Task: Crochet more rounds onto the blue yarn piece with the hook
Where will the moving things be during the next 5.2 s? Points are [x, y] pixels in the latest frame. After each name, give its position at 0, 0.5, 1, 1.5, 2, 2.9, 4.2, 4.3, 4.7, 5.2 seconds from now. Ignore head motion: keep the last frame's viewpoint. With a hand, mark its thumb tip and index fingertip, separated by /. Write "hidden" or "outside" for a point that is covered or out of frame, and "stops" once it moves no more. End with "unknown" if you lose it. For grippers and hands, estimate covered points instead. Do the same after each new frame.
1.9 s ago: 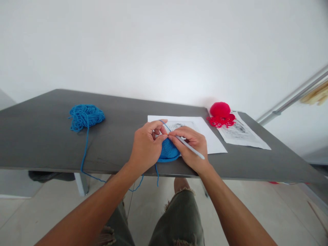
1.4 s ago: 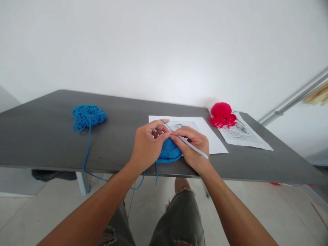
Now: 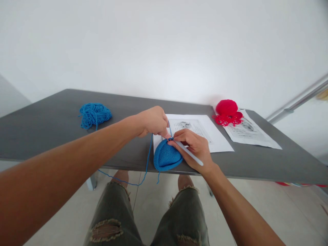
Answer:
blue crocheted piece: [167, 156] [166, 158] [170, 150] [169, 152] [168, 155] [170, 153] [174, 215] [175, 223] [175, 243] outside
grey crochet hook: [187, 150] [185, 152] [190, 148] [189, 150] [187, 151] [190, 151] [219, 206] [222, 213] [227, 226] outside
left hand: [168, 137]/[172, 131] [166, 140]/[170, 133] [173, 131]/[175, 123] [168, 134]/[173, 122] [164, 139]/[167, 133] [151, 137]/[160, 125] [185, 177]/[165, 145] [181, 179]/[164, 150] [190, 206]/[161, 157] [185, 206]/[150, 152]
right hand: [170, 143]/[173, 146] [168, 144]/[173, 148] [174, 138]/[177, 140] [174, 138]/[176, 143] [171, 142]/[173, 145] [174, 140]/[177, 144] [182, 183]/[189, 185] [180, 190]/[189, 192] [180, 202]/[195, 205] [193, 213]/[192, 216]

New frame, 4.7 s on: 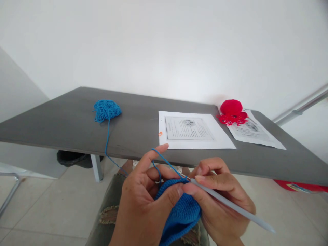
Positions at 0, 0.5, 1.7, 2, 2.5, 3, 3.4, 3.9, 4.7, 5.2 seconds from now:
blue crocheted piece: [179, 212] [183, 218] [182, 215] [180, 215] [179, 212] [179, 211] [177, 194] [176, 202] [165, 173] [166, 128]
grey crochet hook: [223, 200] [224, 216] [217, 193] [223, 197] [235, 205] [233, 206] [227, 213] [215, 202] [196, 163] [192, 84]
left hand: [193, 185]/[167, 147] [189, 185]/[158, 144] [182, 180]/[159, 145] [181, 179]/[160, 146] [181, 175]/[160, 144] [181, 174]/[161, 143] [176, 171]/[160, 143] [187, 176]/[161, 139] [174, 144]/[154, 120] [153, 101]/[149, 89]
right hand: [184, 183]/[197, 183] [194, 191]/[194, 190] [206, 186]/[203, 181] [210, 190]/[205, 185] [212, 193]/[210, 188] [207, 193]/[206, 187] [202, 196]/[197, 192] [193, 188]/[190, 183] [176, 187]/[195, 157] [144, 156]/[144, 155]

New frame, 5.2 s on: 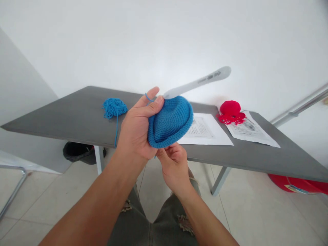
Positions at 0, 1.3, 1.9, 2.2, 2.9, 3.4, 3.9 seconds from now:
blue crocheted piece: [171, 122] [160, 159] [177, 197] [174, 194] [168, 194] stops
grey crochet hook: [194, 85] [200, 158] [211, 197] [204, 194] [197, 197] [189, 193] [203, 191]
left hand: [161, 98]/[156, 89] [179, 117]/[169, 102] [180, 162]/[166, 126] [176, 157]/[163, 128] [173, 161]/[164, 134] [175, 162]/[159, 131] [177, 165]/[161, 131]
right hand: [153, 143]/[151, 145] [154, 170]/[162, 183] [196, 193]/[203, 173] [201, 200]/[192, 175] [185, 191]/[180, 175] [185, 198]/[181, 180] [188, 185]/[183, 173]

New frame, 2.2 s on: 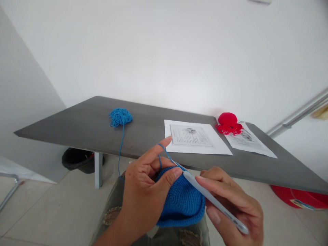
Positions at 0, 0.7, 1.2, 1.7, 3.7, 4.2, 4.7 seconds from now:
blue crocheted piece: [181, 198] [175, 198] [174, 198] [176, 199] [159, 212] [159, 221] [156, 222]
grey crochet hook: [208, 195] [202, 200] [194, 197] [207, 194] hidden [237, 211] [235, 210]
left hand: [182, 164]/[169, 138] [179, 168]/[170, 142] [181, 168]/[165, 140] [183, 170]/[167, 140] [176, 184]/[177, 149] [183, 194]/[185, 158] [180, 197]/[184, 163]
right hand: [206, 202]/[197, 179] [191, 195]/[186, 180] [191, 202]/[187, 184] [193, 190]/[189, 178] unknown

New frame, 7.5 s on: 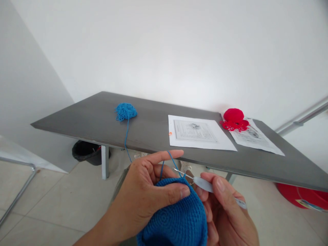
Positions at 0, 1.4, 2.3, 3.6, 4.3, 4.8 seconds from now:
blue crocheted piece: [177, 217] [181, 207] [181, 190] [173, 195] [167, 206] [163, 208]
grey crochet hook: [210, 187] [220, 193] [199, 209] [204, 182] [208, 188] [211, 194]
left hand: [197, 188]/[184, 153] [183, 175]/[179, 146] [181, 169]/[191, 149] [180, 169]/[174, 131] [183, 168]/[177, 134] [179, 168]/[178, 138]
right hand: [213, 179]/[203, 178] [215, 183]/[203, 176] [191, 203]/[189, 186] [208, 174]/[191, 171] unknown

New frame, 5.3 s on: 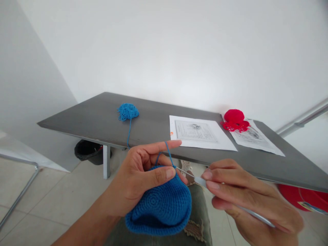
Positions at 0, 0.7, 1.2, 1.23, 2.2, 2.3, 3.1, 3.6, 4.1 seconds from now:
blue crocheted piece: [161, 204] [159, 212] [163, 205] [164, 205] [177, 220] [177, 220] [178, 223] [180, 224] [188, 216]
grey crochet hook: [221, 194] [235, 196] [204, 178] [204, 179] [207, 183] [207, 183] [208, 182] [209, 183] [217, 192]
left hand: [181, 168]/[185, 143] [186, 178]/[193, 154] [187, 172]/[189, 150] [188, 172]/[189, 150] [201, 187]/[186, 152] [202, 187]/[187, 153] [203, 186]/[189, 152] [200, 188]/[191, 155] [195, 183]/[184, 143]
right hand: [216, 201]/[212, 187] [233, 203]/[219, 187] [211, 174]/[198, 171] [210, 176]/[198, 171] [213, 180]/[198, 172] [214, 180]/[198, 172] [213, 178]/[199, 172] [215, 179]/[203, 173] [196, 189]/[203, 176]

